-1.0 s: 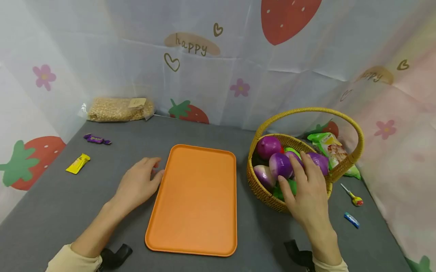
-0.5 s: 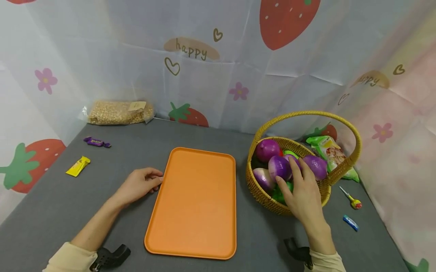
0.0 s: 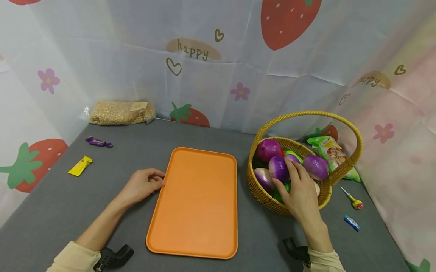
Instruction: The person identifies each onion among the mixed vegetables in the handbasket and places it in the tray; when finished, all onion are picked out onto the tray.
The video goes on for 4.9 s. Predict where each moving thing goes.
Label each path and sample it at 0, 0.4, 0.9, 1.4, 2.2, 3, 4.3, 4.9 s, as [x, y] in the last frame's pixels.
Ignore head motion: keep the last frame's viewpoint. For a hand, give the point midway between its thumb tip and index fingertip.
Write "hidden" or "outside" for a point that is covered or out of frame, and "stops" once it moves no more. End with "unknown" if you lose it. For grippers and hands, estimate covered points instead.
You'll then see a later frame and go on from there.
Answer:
dark purple onion: [279, 168] [278, 167] [236, 187] [210, 198] [206, 197] [205, 197] [192, 177] [192, 177]
purple onion: [315, 167] [315, 167] [315, 167] [315, 167] [315, 167] [315, 167] [313, 167] [302, 169]
right hand: [273, 168] [272, 168] [233, 187] [207, 197] [203, 199] [206, 197] [303, 164] [292, 166]

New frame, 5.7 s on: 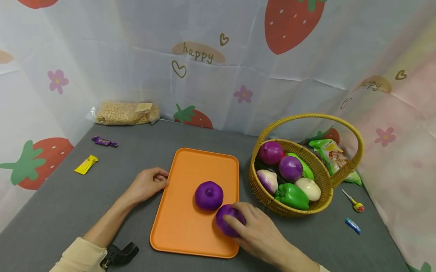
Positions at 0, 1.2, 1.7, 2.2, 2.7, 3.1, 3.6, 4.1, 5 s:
purple onion: [230, 220] [214, 200] [210, 196] [211, 196] [206, 193] stops
right hand: [225, 223] [212, 204] [208, 199] [210, 199] [249, 163] [269, 146] [265, 155] [262, 159] [263, 161]

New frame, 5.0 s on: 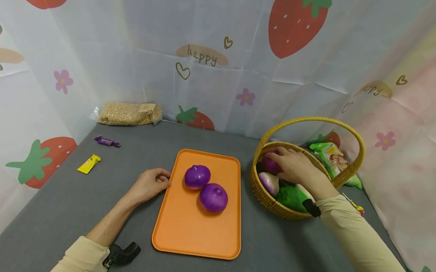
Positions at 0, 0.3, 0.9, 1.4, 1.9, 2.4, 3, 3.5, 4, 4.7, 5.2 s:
magenta onion: [273, 162] [273, 162] [277, 159] [276, 178] [239, 208] [221, 220] [222, 208] [224, 202] [225, 195] [224, 194] [222, 197]
right hand: [265, 163] [265, 162] [269, 158] [264, 177] [232, 209] [218, 220] [219, 207] [221, 202] [223, 195] stops

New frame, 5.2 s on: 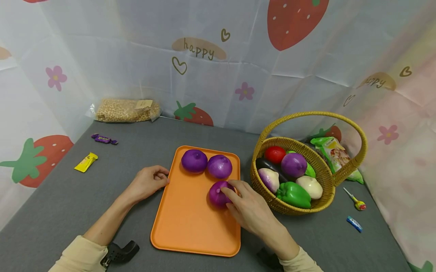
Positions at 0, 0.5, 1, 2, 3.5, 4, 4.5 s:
light purple onion: [294, 165] [294, 165] [294, 165] [291, 166] [276, 175] [246, 206] [237, 205]
right hand: [221, 193] [234, 184] [276, 151] [282, 161] [263, 175] [237, 204] [226, 205]

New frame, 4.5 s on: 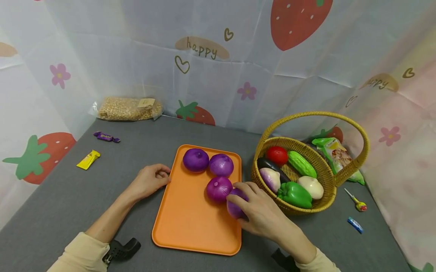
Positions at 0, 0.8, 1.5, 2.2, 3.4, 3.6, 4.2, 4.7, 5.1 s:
light purple onion: [238, 204] [227, 199] [224, 193] [223, 186] stops
right hand: [228, 204] [219, 199] [222, 193] [223, 184] [239, 175] [248, 170] [261, 168] [260, 172] [262, 172]

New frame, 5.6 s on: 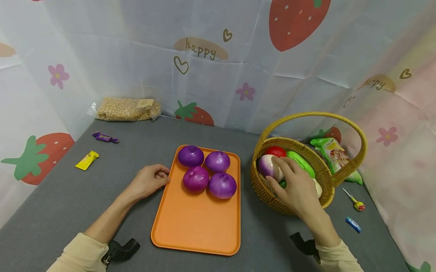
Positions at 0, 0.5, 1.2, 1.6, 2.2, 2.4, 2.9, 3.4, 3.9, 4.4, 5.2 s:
white and purple onion: [270, 168] [242, 185] [214, 216] [214, 217] [207, 207] [205, 205] [204, 202] stops
right hand: [263, 167] [237, 188] [212, 217] [211, 217] [207, 206] [206, 203] [205, 201] [203, 199] [202, 199] [216, 191] [288, 166]

